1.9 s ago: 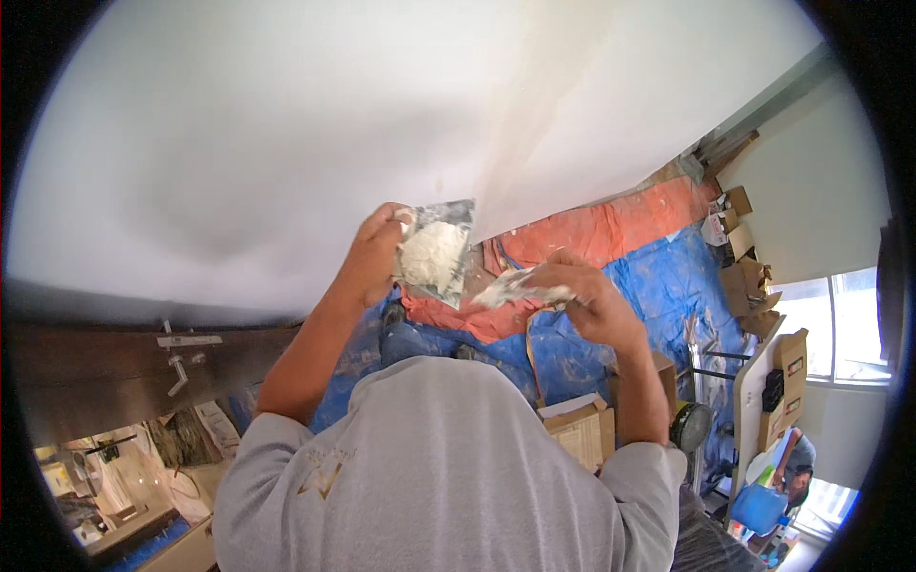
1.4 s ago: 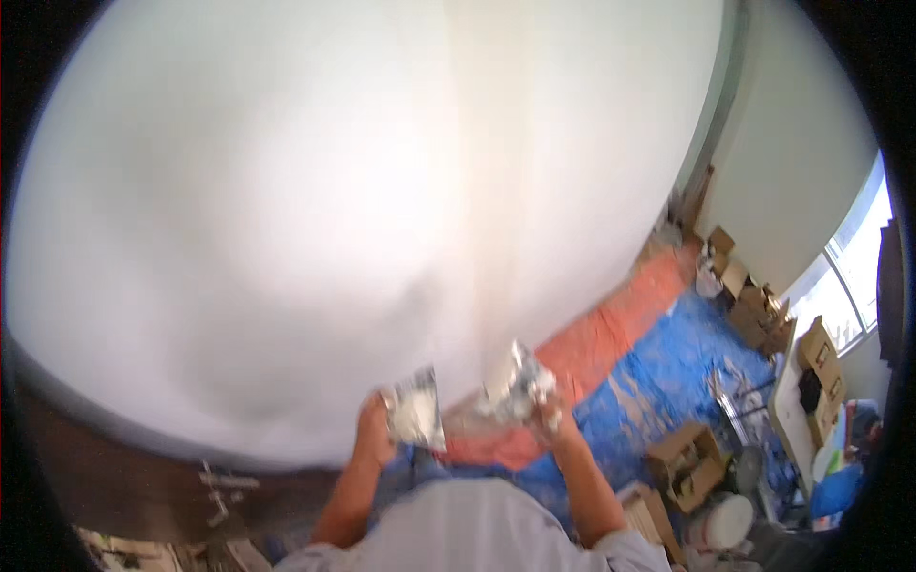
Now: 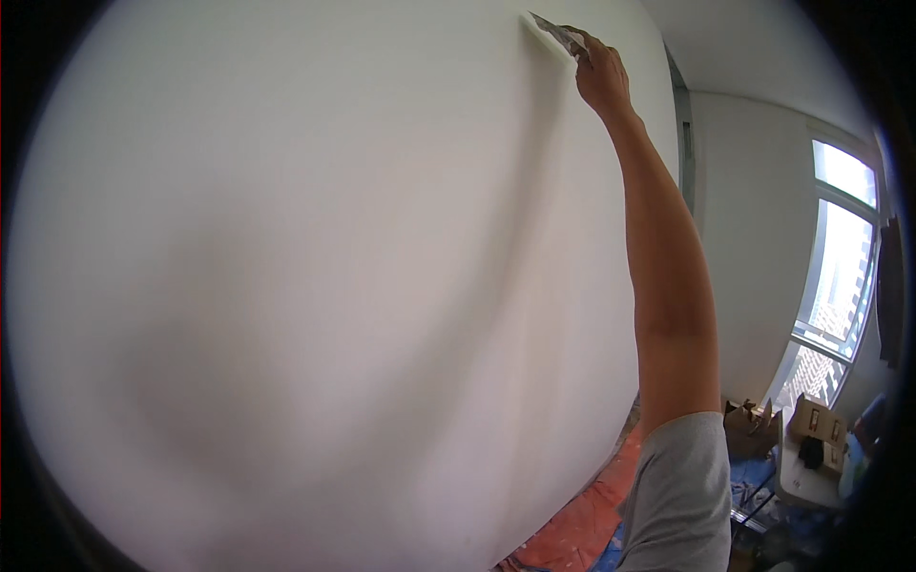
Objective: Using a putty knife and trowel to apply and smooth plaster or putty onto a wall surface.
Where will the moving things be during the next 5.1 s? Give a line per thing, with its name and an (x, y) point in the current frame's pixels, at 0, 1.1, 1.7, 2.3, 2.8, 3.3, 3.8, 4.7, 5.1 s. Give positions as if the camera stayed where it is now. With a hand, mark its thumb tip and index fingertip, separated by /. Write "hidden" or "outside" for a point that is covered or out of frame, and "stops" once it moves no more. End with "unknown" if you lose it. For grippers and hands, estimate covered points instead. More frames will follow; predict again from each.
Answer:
wide metal putty knife, plaster-smeared: (560, 36) hidden (548, 175) (516, 79) (585, 62) (550, 157) (553, 164) (560, 179) (556, 231)
right hand: (585, 56)/(570, 30) (576, 27)/(564, 17) (586, 165)/(556, 157) (555, 96)/(532, 73) (602, 76)/(589, 61) (583, 174)/(558, 148) (591, 43)/(574, 31) (607, 192)/(582, 176) (564, 36)/(549, 25)

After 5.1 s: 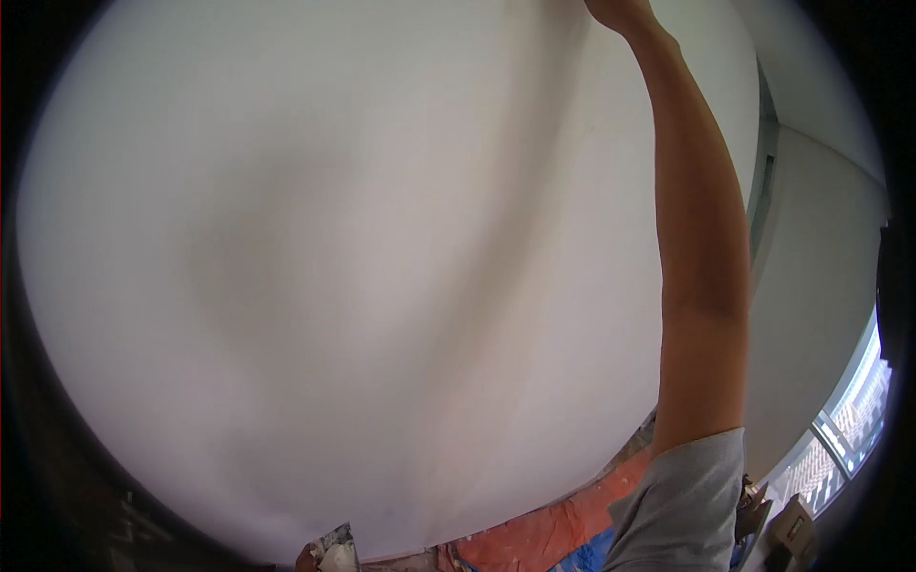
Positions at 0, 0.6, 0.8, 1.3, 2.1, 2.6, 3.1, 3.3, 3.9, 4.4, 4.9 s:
wide metal scraper with mound of putty: (336, 552) (375, 547) (405, 512) (431, 464) (424, 472) (394, 486) (386, 487) (382, 493) (395, 496) (377, 501) (372, 481)
wide metal putty knife, plaster-smeared: (541, 194) (518, 282) (532, 397) (474, 481) (460, 470) (624, 97) (609, 10) (572, 33) (571, 149) outside (521, 131)
left hand: (316, 547)/(332, 542) (357, 535)/(370, 531) (377, 496)/(393, 490) (402, 455)/(417, 446) (409, 457)/(416, 454) (379, 479)/(380, 475) (368, 485)/(381, 482) (359, 485)/(376, 485) (372, 485)/(387, 485) (353, 493)/(371, 491) (375, 487)/(372, 474)
right hand: outside (543, 310)/(515, 289) (539, 412)/(528, 386) (480, 502)/(472, 483) (503, 473)/(467, 477) (649, 132)/(638, 105) (618, 16)/outside (598, 46)/(576, 22) (607, 170)/(583, 152) (594, 1)/outside (550, 156)/(518, 128)

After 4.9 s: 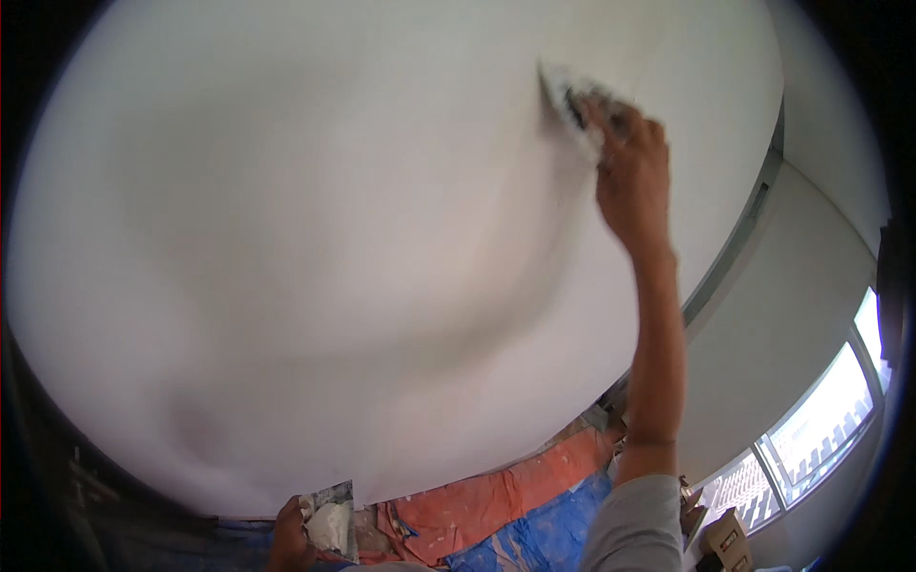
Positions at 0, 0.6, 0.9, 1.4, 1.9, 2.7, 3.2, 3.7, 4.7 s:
wide metal scraper with mound of putty: (329, 522) (324, 517) (330, 508) (313, 512) (322, 511) (322, 516) (342, 483) (340, 511) (302, 515)
wide metal putty knife, plaster-smeared: (580, 106) (581, 194) outside (584, 79) outside (449, 307) (377, 508) (394, 510) (662, 217)
left hand: (333, 530)/(327, 511) (302, 504)/(319, 499) (307, 502)/(323, 497) (287, 499)/(306, 495) (301, 503)/(318, 499) (317, 509)/(317, 497) (314, 478)/(326, 469) (317, 492)/(322, 483) (283, 501)/(287, 492)
right hand: (606, 151)/(579, 102) (625, 239)/(600, 206) (718, 15)/outside (600, 113)/(585, 62) outside (456, 336)/(431, 312) (373, 529)/(374, 509) (435, 518)/(397, 518) (684, 277)/(681, 232)

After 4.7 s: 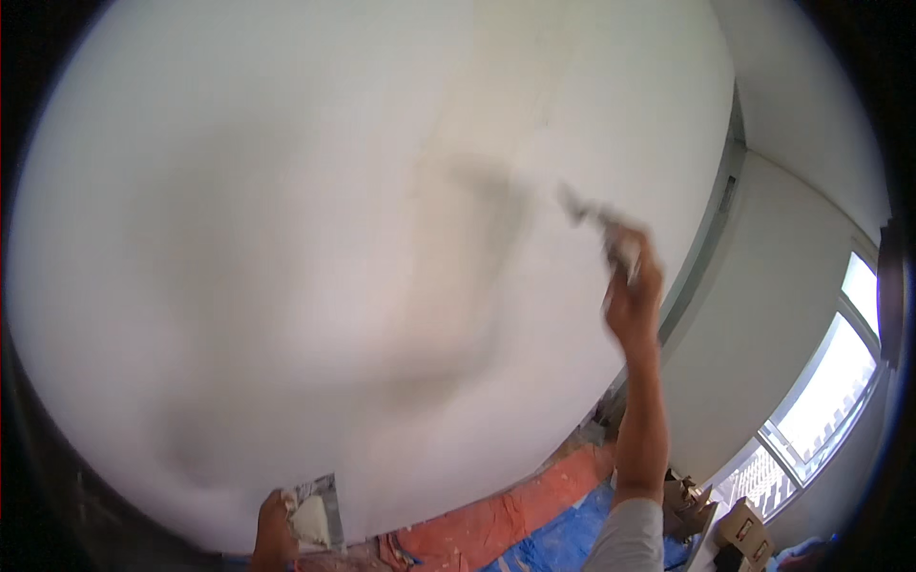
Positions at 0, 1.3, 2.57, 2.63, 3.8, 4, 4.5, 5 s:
wide metal scraper with mound of putty: (313, 515) (321, 519) (328, 533) (325, 534) (328, 521) (346, 511) (370, 478) (329, 501)
wide metal putty knife, plaster-smeared: (593, 217) (531, 265) (522, 294) (560, 224) (457, 350) (442, 385) (405, 497) (575, 262)
left hand: (296, 501)/(299, 494) (304, 513)/(313, 510) (306, 521)/(321, 520) (303, 522)/(318, 521) (312, 518)/(309, 506) (321, 496)/(329, 493) (349, 479)/(359, 470) (304, 499)/(314, 494)
right hand: (620, 263)/(607, 226) (560, 292)/(537, 275) (543, 317)/(522, 301) (583, 256)/(564, 233) (468, 367)/(447, 355) (459, 407)/(439, 389) (418, 516)/(401, 495) (581, 281)/(571, 253)

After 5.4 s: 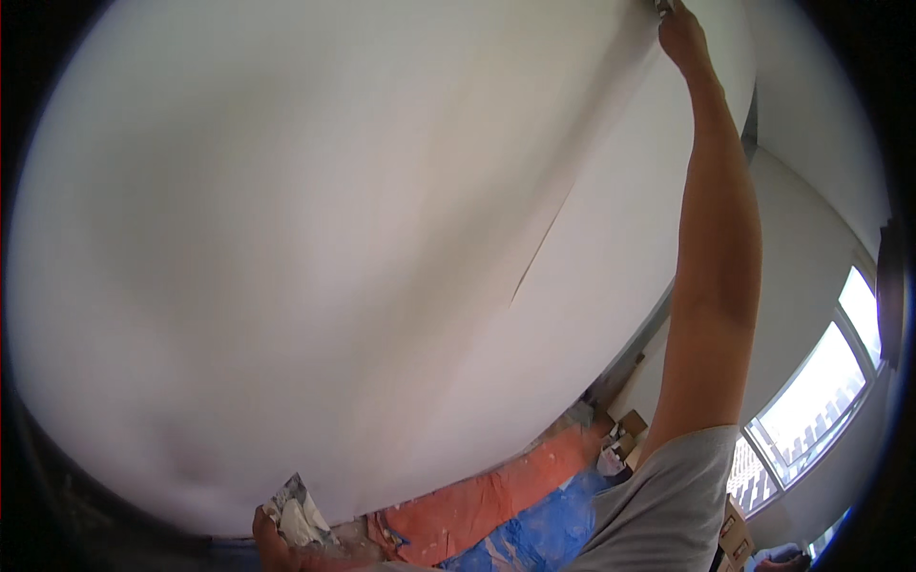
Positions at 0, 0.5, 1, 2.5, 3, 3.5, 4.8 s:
wide metal scraper with mound of putty: (296, 515) (297, 509) (341, 496) (306, 492) (267, 489) (274, 493) (290, 519)
wide metal putty knife, plaster-smeared: (663, 9) (493, 324) (413, 470) (562, 295) outside (631, 12) (418, 386)
left hand: (278, 516)/(282, 510) (291, 520)/(286, 503) (315, 495)/(324, 487) (275, 474)/(296, 473) (261, 505)/(261, 496) (266, 507)/(270, 493) (285, 531)/(275, 509)
right hand: (674, 6)/outside (508, 352)/(492, 325) (422, 493)/(413, 480) (581, 343)/(582, 320) outside (640, 42)/(622, 2) (430, 408)/(409, 395)

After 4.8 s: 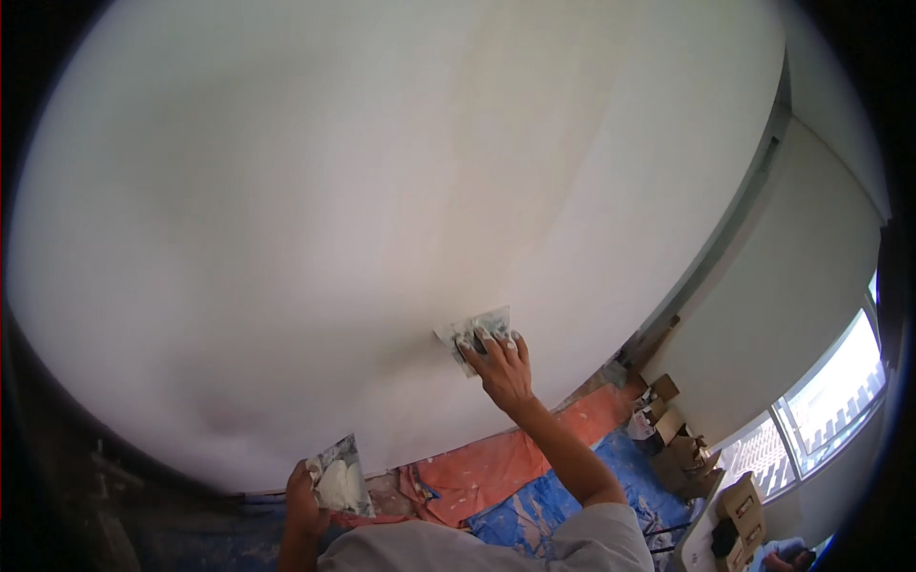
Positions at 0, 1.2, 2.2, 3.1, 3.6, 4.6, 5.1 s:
wide metal scraper with mound of putty: (341, 479) (308, 447) (291, 468) (292, 454) (301, 472) (266, 448) (238, 464)
wide metal putty knife, plaster-smeared: (475, 337) (591, 254) outside (346, 470) (334, 479) (465, 311) hidden
left hand: (336, 492)/(326, 470) (282, 451)/(301, 441) (262, 465)/(275, 453) (259, 450)/(272, 439) (285, 448)/(297, 445) (238, 427)/(254, 428) (226, 467)/(228, 452)
right hand: (487, 360)/(466, 346) (599, 286)/(600, 259) (598, 31)/outside (369, 494)/(342, 473) (375, 492)/(337, 493) (488, 341)/(478, 331) unknown

